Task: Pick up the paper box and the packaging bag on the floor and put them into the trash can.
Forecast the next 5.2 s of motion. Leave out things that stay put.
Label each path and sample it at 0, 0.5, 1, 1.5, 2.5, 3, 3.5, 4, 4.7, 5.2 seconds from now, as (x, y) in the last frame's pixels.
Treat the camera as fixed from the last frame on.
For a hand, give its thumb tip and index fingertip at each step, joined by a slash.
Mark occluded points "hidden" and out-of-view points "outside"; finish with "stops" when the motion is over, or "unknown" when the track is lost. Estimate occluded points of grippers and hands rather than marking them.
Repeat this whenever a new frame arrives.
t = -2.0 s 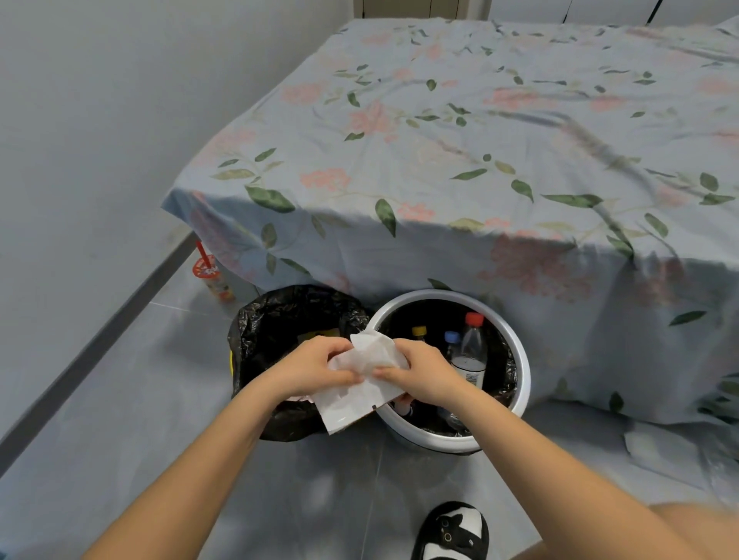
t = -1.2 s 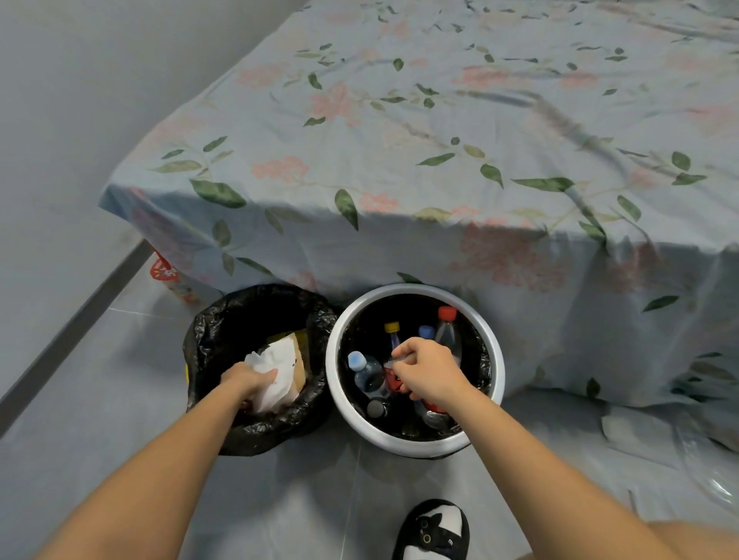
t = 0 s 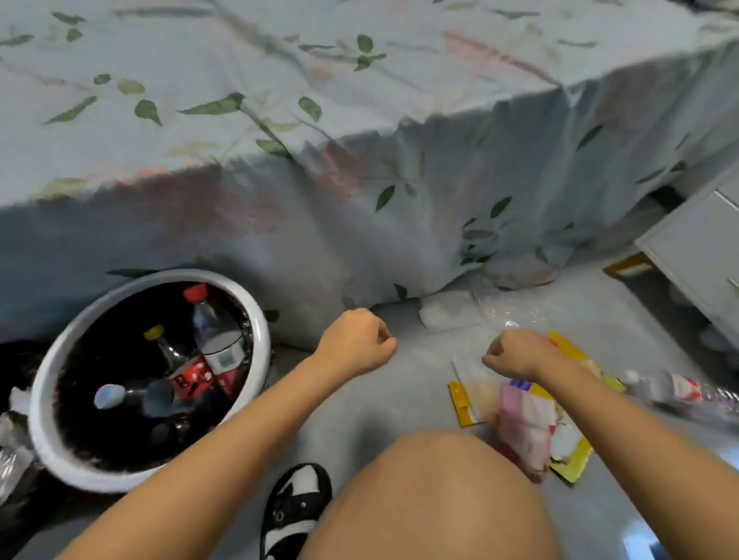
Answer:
pink and white packaging bag: (525, 427) (525, 424) (509, 413) (438, 376) (391, 378) (381, 368) (268, 349) outside outside outside
small clear and yellow packaging bag: (473, 395) (473, 395) (473, 395) (473, 395) (454, 381) (440, 379) (375, 300) (52, 335) (138, 384) (128, 382)
left hand: (392, 337)/(389, 342) (439, 397)/(440, 398) (429, 389)/(433, 391) (428, 358)/(420, 362) (379, 369)/(374, 368) (369, 362)/(363, 357) (267, 338)/(266, 324) outside outside outside
right hand: (485, 356)/(491, 366) (516, 416)/(560, 427) (503, 412)/(521, 419) (441, 366)/(443, 382) (444, 379)/(478, 365) (429, 376)/(444, 376) (351, 307)/(374, 292) outside/(79, 320) (95, 395)/(143, 364) (80, 394)/(127, 359)

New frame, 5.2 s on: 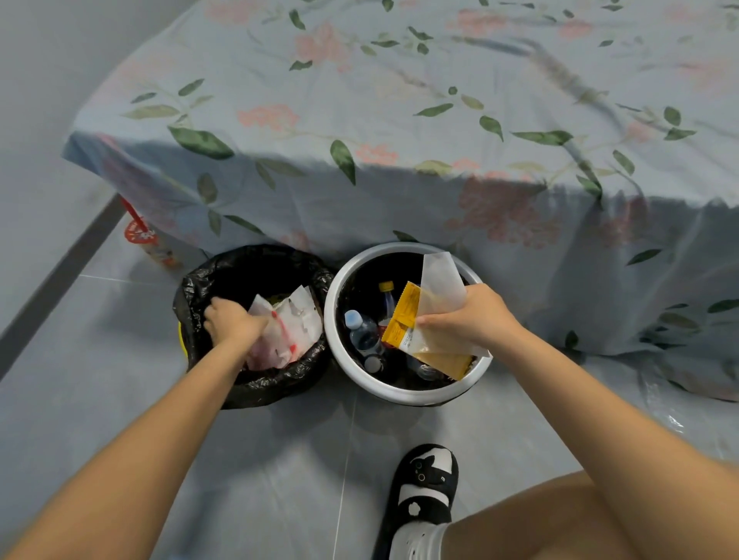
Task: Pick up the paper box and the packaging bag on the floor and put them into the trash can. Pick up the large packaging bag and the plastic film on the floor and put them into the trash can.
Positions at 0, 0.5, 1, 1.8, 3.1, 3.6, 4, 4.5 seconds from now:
small clear and yellow packaging bag: (434, 321) (426, 322) (385, 318) (270, 330) hidden hidden hidden hidden
large yellow packaging bag: outside outside outside outside (702, 526) (673, 513) (641, 458) (670, 387)
left hand: (265, 318)/(217, 305) (428, 304)/(410, 321) (373, 308)/(368, 313) (259, 315)/(227, 307) (668, 456)/(656, 450) (658, 466)/(634, 441) (660, 433)/(639, 424) (641, 351)/(624, 325)
right hand: (413, 316)/(435, 305) (408, 317)/(413, 314) (404, 346)/(417, 329) (451, 341)/(451, 342) outside (700, 502)/(718, 514) (678, 457)/(683, 454) (695, 383)/(706, 374)

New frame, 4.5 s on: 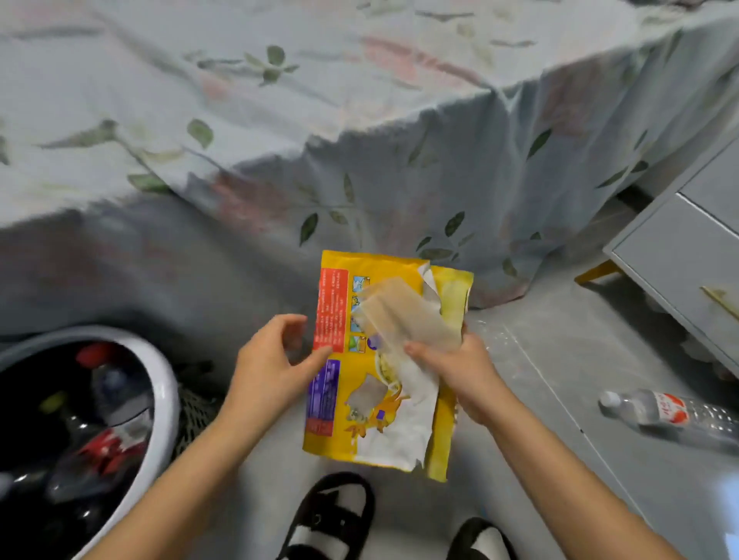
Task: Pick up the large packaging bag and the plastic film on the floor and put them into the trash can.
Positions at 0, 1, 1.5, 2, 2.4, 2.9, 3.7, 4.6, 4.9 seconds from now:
large yellow packaging bag: (385, 364) (465, 301) (492, 329) (451, 349) (420, 347) (352, 347) outside hidden outside
orange and clear wrapper: hidden hidden hidden hidden hidden hidden hidden (111, 433) (129, 452)
white-rimmed perforated trash can: (81, 445) (183, 436) (72, 451) stops
black-bagged trash can: outside outside outside outside (103, 451) (125, 421) hidden hidden hidden
left hand: (331, 346)/(311, 321) (324, 473)/(306, 473) (171, 445)/(162, 409) outside (135, 552)/(118, 543) (177, 480)/(171, 468) outside/(23, 429) outside outside
right hand: (405, 346)/(415, 328) (473, 261)/(505, 222) (491, 289)/(524, 243) (476, 322)/(498, 258) (438, 324)/(481, 255) (368, 301)/(427, 246) (92, 391)/(117, 353) (106, 425)/(43, 430) (141, 437)/(62, 485)

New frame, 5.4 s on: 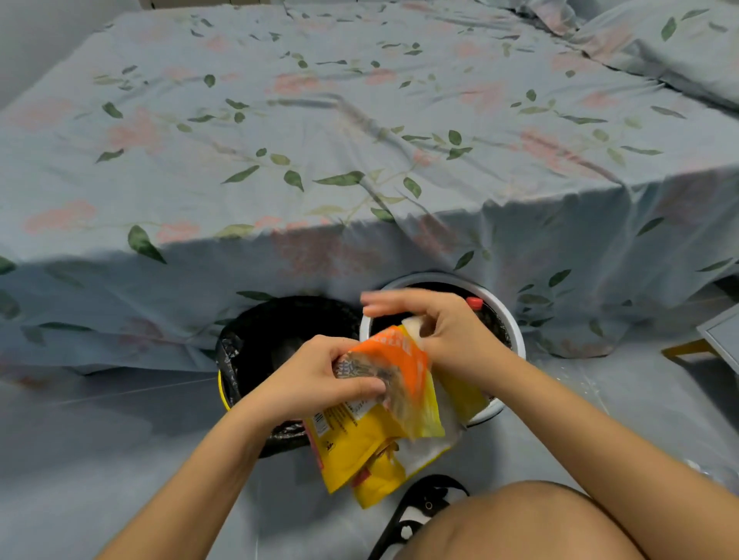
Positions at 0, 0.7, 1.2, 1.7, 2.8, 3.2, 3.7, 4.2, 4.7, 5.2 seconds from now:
large yellow packaging bag: (381, 427) (386, 371) (391, 365) (372, 356) (376, 347) (314, 357) (315, 382) (294, 383) stops
orange and clear wrapper: (390, 369) (344, 330) (318, 332) (276, 331) (318, 409) hidden hidden hidden hidden hidden
crinkled clear plastic film: (566, 379) (566, 379) (566, 379) (566, 379) (566, 379) (566, 379) (566, 379) (566, 379) (566, 379) (549, 370)
left hand: (387, 384)/(386, 372) (362, 349)/(360, 348) (356, 376)/(360, 367) (295, 352)/(308, 337) (367, 352)/(360, 327) (307, 365)/(304, 360) (299, 377)/(282, 358) (412, 273)/(408, 273) (589, 418)/(586, 418) (537, 418)/(532, 414)
right hand: (382, 340)/(365, 303) (374, 361)/(373, 339) (395, 346)/(384, 342) (378, 347)/(372, 338) (382, 330)/(381, 317) (393, 372)/(385, 361) (404, 388)/(424, 401) (477, 374)/(490, 371) (592, 378)/(598, 369) (550, 388)/(558, 366)

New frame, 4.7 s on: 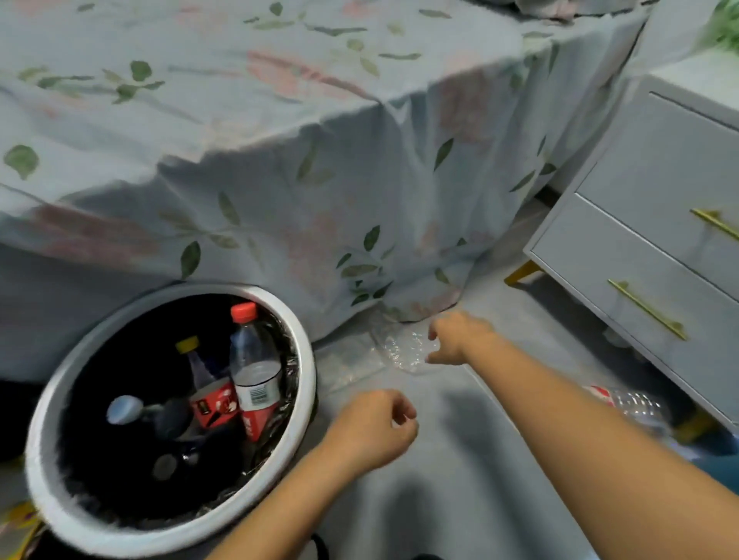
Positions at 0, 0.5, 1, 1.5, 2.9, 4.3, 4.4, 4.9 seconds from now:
crinkled clear plastic film: (406, 344) (400, 344) (398, 356) (363, 409) (199, 536) hidden hidden hidden
flat clear plastic bag: (350, 361) (350, 361) (350, 361) (339, 361) (424, 355) outside outside outside
left hand: (413, 419)/(414, 416) (382, 420)/(380, 412) (405, 389)/(377, 376) (366, 407)/(367, 412) (182, 555)/(191, 550) outside outside (32, 398)/(46, 390)
right hand: (424, 351)/(432, 335) (404, 364)/(409, 335) (399, 389)/(400, 390) (352, 362)/(338, 333) (393, 356)/(406, 352) (307, 483)/(323, 469) (323, 496)/(340, 476) (406, 398)/(411, 390)

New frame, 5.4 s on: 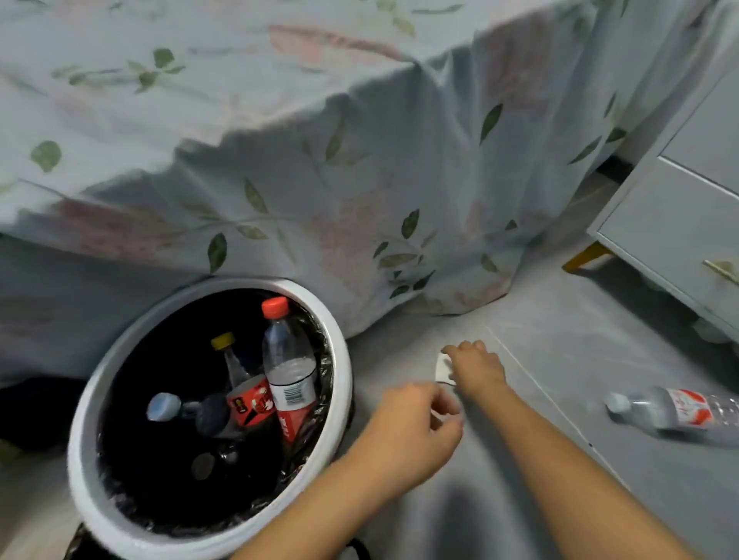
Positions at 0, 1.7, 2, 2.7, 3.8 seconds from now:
small white paper piece: (446, 368) (160, 417) (200, 411) (62, 533) hidden
clear water bottle with white cap: (687, 410) hidden (536, 379) (276, 361) (154, 422)
left hand: (456, 411)/(457, 408) (138, 398)/(144, 400) (181, 387)/(183, 390) outside outside

